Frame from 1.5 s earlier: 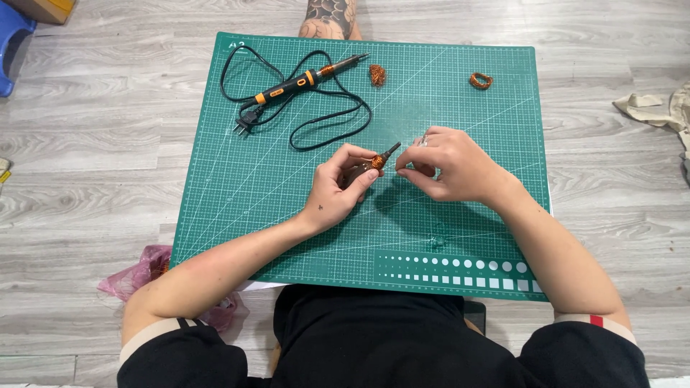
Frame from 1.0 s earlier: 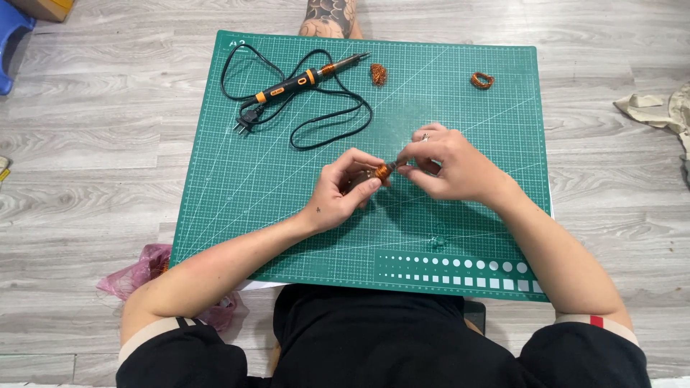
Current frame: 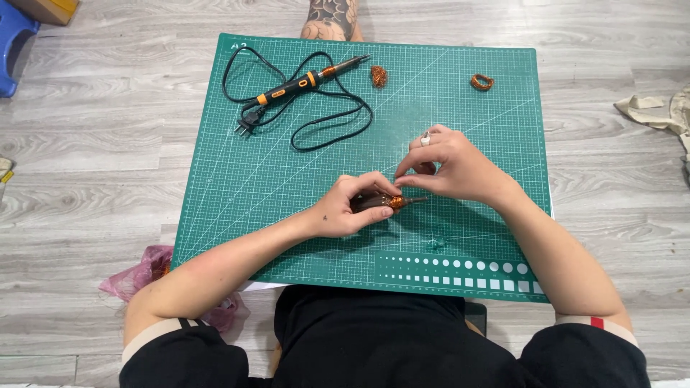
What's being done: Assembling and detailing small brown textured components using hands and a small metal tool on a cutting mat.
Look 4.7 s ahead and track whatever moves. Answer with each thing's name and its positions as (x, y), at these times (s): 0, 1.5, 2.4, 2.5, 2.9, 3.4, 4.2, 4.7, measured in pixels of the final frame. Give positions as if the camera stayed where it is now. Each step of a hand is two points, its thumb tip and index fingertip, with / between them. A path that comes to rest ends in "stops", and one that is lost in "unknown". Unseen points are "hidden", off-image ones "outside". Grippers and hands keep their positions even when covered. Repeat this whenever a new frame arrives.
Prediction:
brown-handled metal tool wrapped with copper wire: (388, 202) (389, 207) (387, 204) (388, 205) (388, 200) (388, 200) (379, 183) (374, 171)
left hand: (391, 211)/(397, 196) (392, 217)/(401, 196) (391, 213)/(402, 201) (392, 214)/(403, 202) (391, 211)/(392, 167) (393, 210)/(400, 180) (387, 187)/(393, 172) (374, 175)/(383, 157)
right hand: (396, 181)/(403, 179) (400, 180)/(401, 182) (399, 178)/(400, 178) (400, 178)/(400, 179) (400, 174)/(407, 169) (395, 171)/(408, 177) (398, 165)/(411, 170) (401, 169)/(394, 173)

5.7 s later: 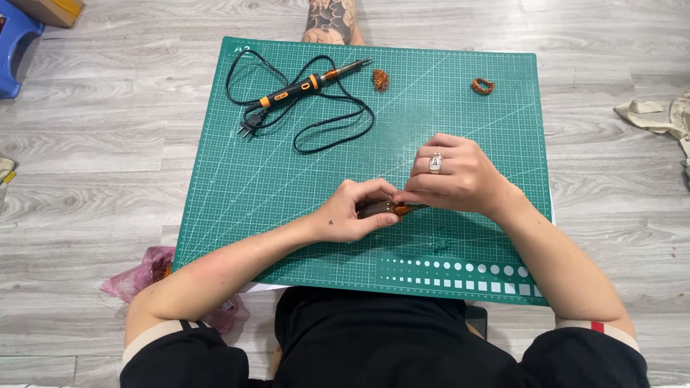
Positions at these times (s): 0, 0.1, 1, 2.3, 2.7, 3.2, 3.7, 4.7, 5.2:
brown-handled metal tool wrapped with copper wire: (389, 208) (389, 208) (371, 169) (364, 172) (346, 147) (386, 211) (385, 203) (386, 201) (387, 213)
left hand: (397, 217)/(399, 204) (396, 216)/(399, 206) (377, 176)/(378, 161) (375, 177)/(374, 159) (352, 149)/(349, 133) (392, 217)/(399, 205) (390, 213)/(394, 187) (388, 206)/(396, 192) (389, 223)/(394, 201)
right hand: (392, 190)/(416, 190) (392, 190)/(416, 190) (399, 179)/(400, 182) (401, 166)/(415, 176) (398, 177)/(411, 186) (400, 179)/(407, 182) (391, 173)/(398, 176) (398, 175)/(402, 180) (387, 194)/(408, 191)

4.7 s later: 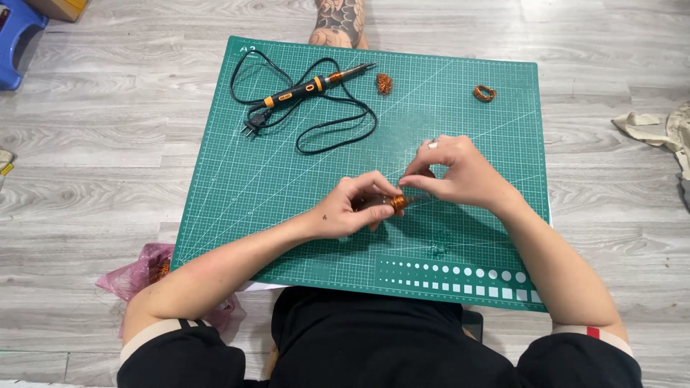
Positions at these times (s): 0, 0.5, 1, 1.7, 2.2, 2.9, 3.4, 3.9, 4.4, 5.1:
brown-handled metal tool wrapped with copper wire: (390, 202) (390, 214) (382, 188) (383, 189) (388, 219) (387, 208) (388, 211) (381, 188) (373, 177) (375, 177)
left hand: (392, 207)/(401, 193) (392, 224)/(398, 202) (391, 193)/(392, 180) (387, 195)/(393, 179) (392, 224)/(399, 216) (389, 216)/(393, 207) (390, 219)/(397, 209) (385, 192)/(393, 184) (381, 178)/(387, 169) (378, 182)/(375, 169)
right hand: (403, 177)/(407, 181) (392, 195)/(412, 193) (403, 177)/(419, 179) (401, 182)/(410, 187) (399, 192)/(413, 187) (397, 191)/(413, 189) (393, 192)/(409, 190) (399, 178)/(411, 180) (402, 175)/(399, 173) (413, 175)/(395, 179)

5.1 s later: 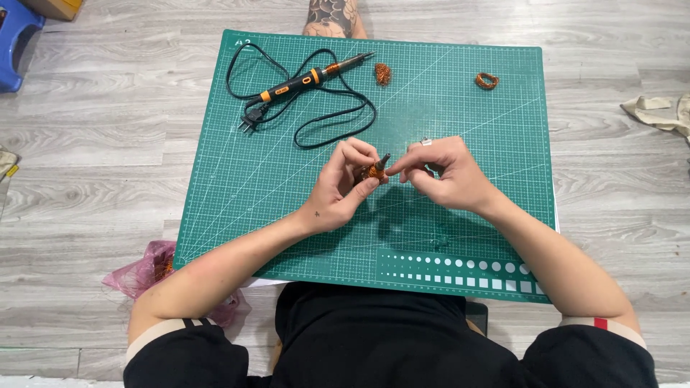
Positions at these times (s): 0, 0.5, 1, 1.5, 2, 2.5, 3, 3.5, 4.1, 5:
brown-handled metal tool wrapped with copper wire: (372, 172) (373, 171) (373, 173) (366, 179) (363, 180) (360, 178) (363, 176) (369, 187) (379, 186) (372, 180)
left hand: (375, 177)/(372, 164) (370, 167)/(368, 160) (377, 173)/(386, 164) (379, 185)/(381, 176) (379, 187)/(375, 176) (376, 184)/(363, 176) (376, 183)/(369, 171) (383, 197)/(384, 185) (377, 177)/(389, 176) (385, 192)/(387, 173)
right hand: (411, 169)/(392, 174) (398, 171)/(383, 168) (394, 184)/(386, 182) (393, 188)/(382, 192) (389, 195)/(380, 198) (388, 201)/(376, 208) (396, 183)/(386, 186) (392, 188)/(394, 186) (391, 188)/(396, 178) (389, 176)/(392, 179)

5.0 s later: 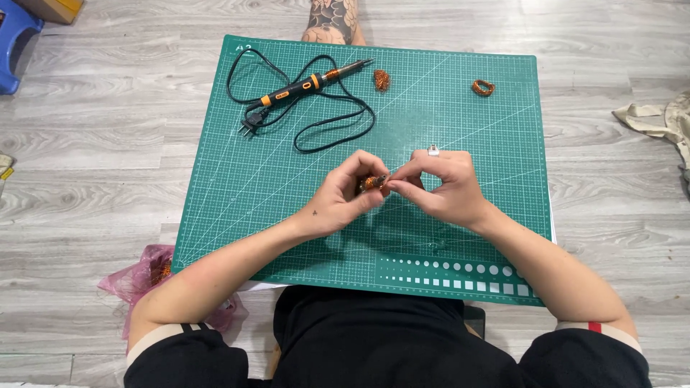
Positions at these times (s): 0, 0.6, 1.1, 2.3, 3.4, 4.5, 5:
left hand: (385, 196)/(387, 177) (381, 186)/(385, 177) stops

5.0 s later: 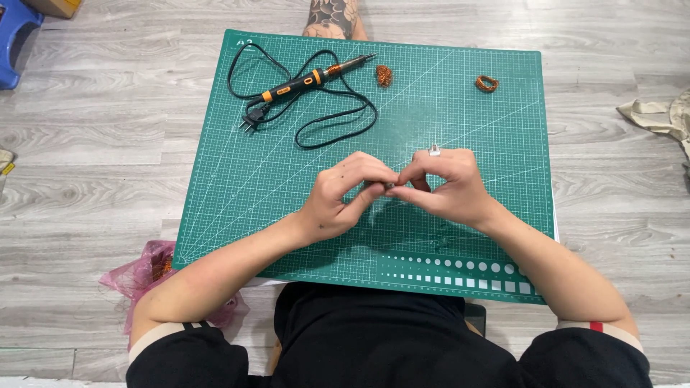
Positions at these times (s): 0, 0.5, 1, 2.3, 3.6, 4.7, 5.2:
brown-handled metal tool wrapped with copper wire: (385, 186) (371, 179) (374, 185) (375, 183) (367, 189) (367, 186) (375, 191)
left hand: (385, 182)/(398, 181) (381, 180)/(388, 176) (370, 175)/(387, 172) (381, 180)/(381, 169) (379, 183)/(382, 168) (385, 185)/(388, 179) (381, 184)/(397, 180)

